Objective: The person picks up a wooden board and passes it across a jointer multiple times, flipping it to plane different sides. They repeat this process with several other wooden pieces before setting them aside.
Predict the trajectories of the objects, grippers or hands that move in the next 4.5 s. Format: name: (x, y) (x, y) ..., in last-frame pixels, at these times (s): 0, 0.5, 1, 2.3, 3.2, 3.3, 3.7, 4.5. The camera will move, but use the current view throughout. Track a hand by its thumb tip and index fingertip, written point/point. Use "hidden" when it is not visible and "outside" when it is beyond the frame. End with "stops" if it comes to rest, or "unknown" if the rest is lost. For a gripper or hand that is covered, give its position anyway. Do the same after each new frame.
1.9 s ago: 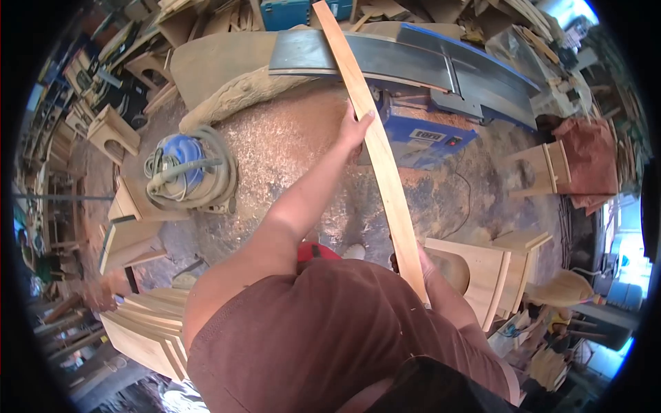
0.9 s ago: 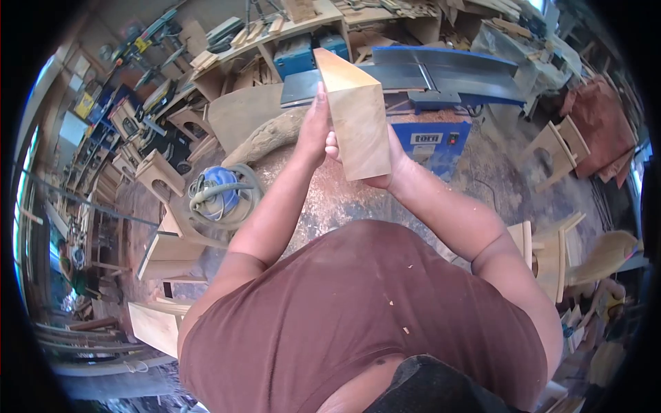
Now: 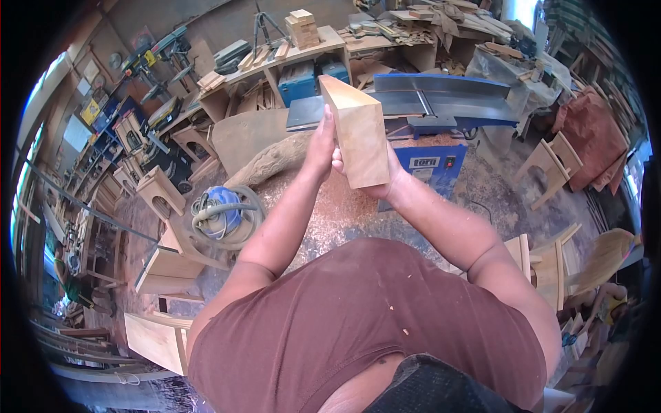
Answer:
long wooden board: (354, 116) (372, 163) (371, 156) (509, 119) (507, 96) (503, 91) (493, 90) (467, 86)
left hand: (326, 112)/(337, 110) (356, 151)/(360, 151) (355, 147)/(367, 156) (481, 96)/(493, 101) (487, 86)/(482, 94) (486, 82)/(478, 88) (482, 82)/(476, 87) (463, 84)/(449, 93)
right hand: (361, 122)/(340, 128) (407, 190)/(391, 201) (425, 215)/(427, 212) (599, 186)/(601, 167) (559, 110)/(555, 99) (550, 103)/(547, 94) (543, 103)/(537, 94) (481, 91)/(470, 79)

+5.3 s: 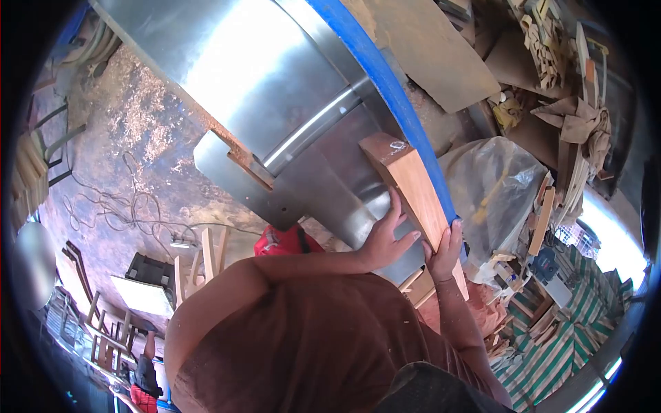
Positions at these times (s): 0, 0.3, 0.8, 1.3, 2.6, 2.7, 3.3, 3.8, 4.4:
long wooden board: (426, 212) (427, 221) (430, 243) (431, 241) (415, 220) (413, 218) (408, 223) (399, 209) (385, 187)
left hand: (415, 231)/(389, 184) (425, 229)/(387, 185) (426, 225)/(385, 189) (423, 211)/(383, 174) (411, 237)/(404, 211) (417, 243)/(409, 217) (442, 267)/(419, 234) (442, 243)/(408, 220) (437, 234)/(396, 203)
right hand: (425, 238)/(448, 225) (425, 239)/(446, 225) (433, 258)/(443, 253) (429, 254)/(441, 250) (417, 229)/(429, 221) (416, 226)/(427, 218) (399, 199)/(409, 188) (381, 172)/(388, 151) (352, 132)/(356, 97)

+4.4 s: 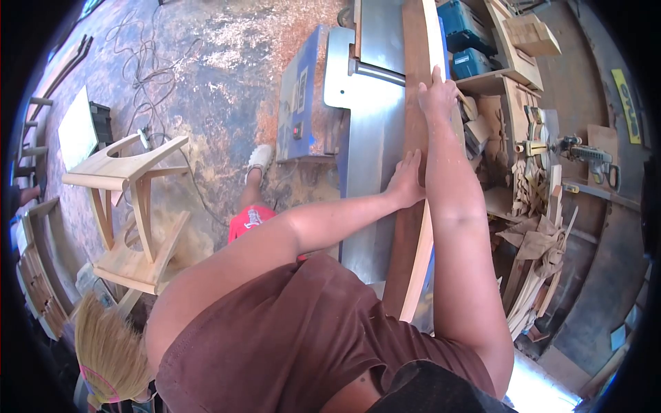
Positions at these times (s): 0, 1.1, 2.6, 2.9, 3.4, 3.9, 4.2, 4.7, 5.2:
long wooden board: (417, 124) (430, 133) (432, 107) (429, 86) (425, 64) (423, 47) (424, 50) (424, 49) (420, 39)
left hand: (435, 189)/(414, 148) (435, 179)/(414, 135) (426, 224)/(412, 182) (428, 201)/(413, 160) (430, 206)/(413, 161) (433, 184)/(416, 140) (434, 179)/(423, 141) (408, 173)/(408, 144) (292, 197)/(295, 193)
right hand: (422, 81)/(438, 63) (413, 235)/(429, 217) (424, 152)/(438, 133) (424, 128)/(437, 109) (424, 94)/(436, 76) (424, 77)/(436, 62) (421, 124)/(439, 104) (423, 110)/(439, 93) (423, 83)/(438, 67)

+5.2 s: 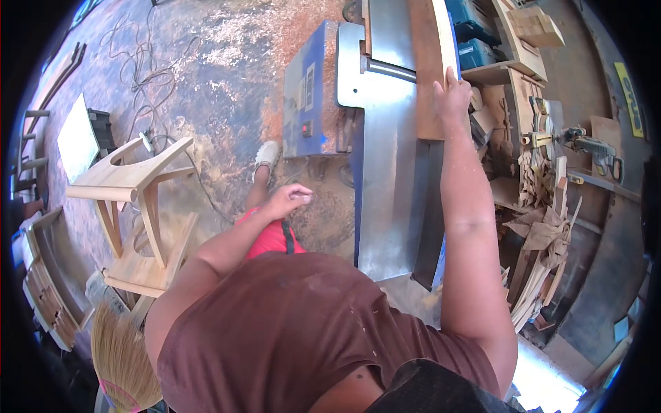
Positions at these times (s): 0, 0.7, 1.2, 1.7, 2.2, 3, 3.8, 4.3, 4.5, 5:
long wooden board: (432, 36) (432, 49) (428, 37) (426, 21) (425, 18) outside outside outside outside outside
left hand: (306, 198)/(309, 193) (268, 187)/(268, 183) (262, 187)/(262, 184) (301, 136)/(299, 133) (300, 132)/(297, 124) (294, 137)/(298, 127) (253, 23)/(262, 38) unknown
right hand: (435, 81)/(450, 65) (433, 61)/(448, 47) (432, 48)/(447, 34) (430, 32)/(443, 20) (429, 24)/(443, 14) (427, 13)/(439, 3) (428, 11)/outside (430, 17)/(444, 7) (428, 5)/(448, 5) outside

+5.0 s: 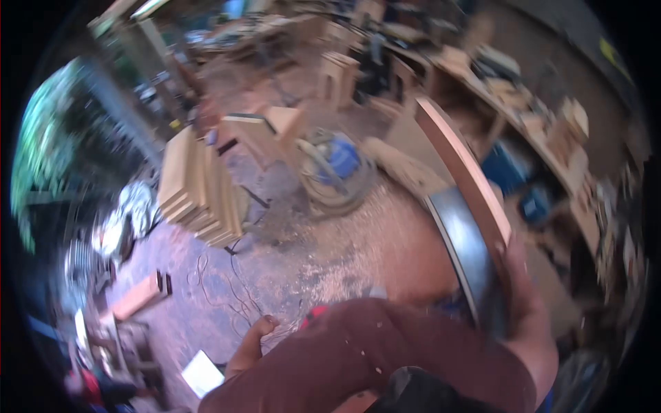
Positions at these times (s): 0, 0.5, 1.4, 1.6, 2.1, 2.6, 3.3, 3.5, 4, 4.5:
long wooden board: (467, 178) (464, 241) (418, 282) (413, 284) (364, 274) (299, 240) (291, 241) (288, 241) (300, 246) (365, 251)
left hand: (281, 323)/(277, 321) (314, 217)/(312, 219) (374, 297)/(382, 313) (368, 298)/(377, 311) (307, 283)/(318, 298) (280, 236)/(288, 254) (282, 232)/(290, 250) (282, 231)/(288, 249) (290, 234)/(305, 258) (305, 269)/(321, 262)
right hand: (497, 244)/(512, 228) (459, 273)/(472, 273) (346, 352)/(353, 348) (339, 354)/(342, 348) (301, 326)/(318, 318) (290, 294)/(299, 276) (292, 297)/(300, 277) (288, 296)/(297, 276) (283, 293)/(293, 282) (298, 293)/(318, 297)

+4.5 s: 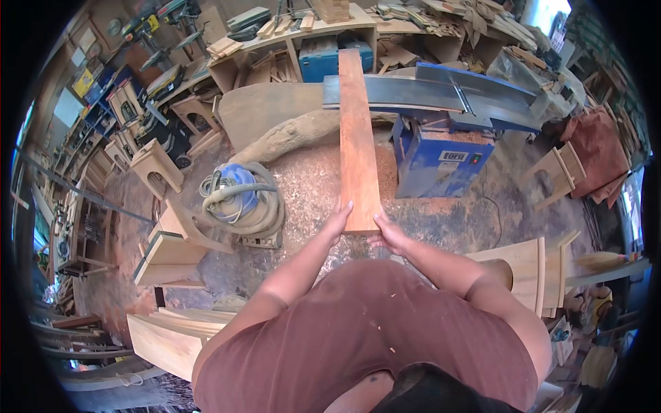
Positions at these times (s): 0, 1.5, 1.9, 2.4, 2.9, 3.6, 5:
long wooden board: (356, 136) (369, 124) (362, 120) (358, 119) (372, 128) (357, 109) (373, 154)
left hand: (352, 202)/(346, 193) (387, 187)/(385, 194) (362, 146)/(369, 154) (351, 124)/(364, 133) (358, 130)/(377, 136) (338, 108)/(359, 105) (328, 304)/(307, 286)
right hand: (374, 215)/(380, 205) (401, 203)/(398, 206) (391, 209)/(393, 203) (393, 205)/(404, 195) (447, 231)/(449, 215) (467, 189)/(465, 178) (379, 81)/(369, 78)

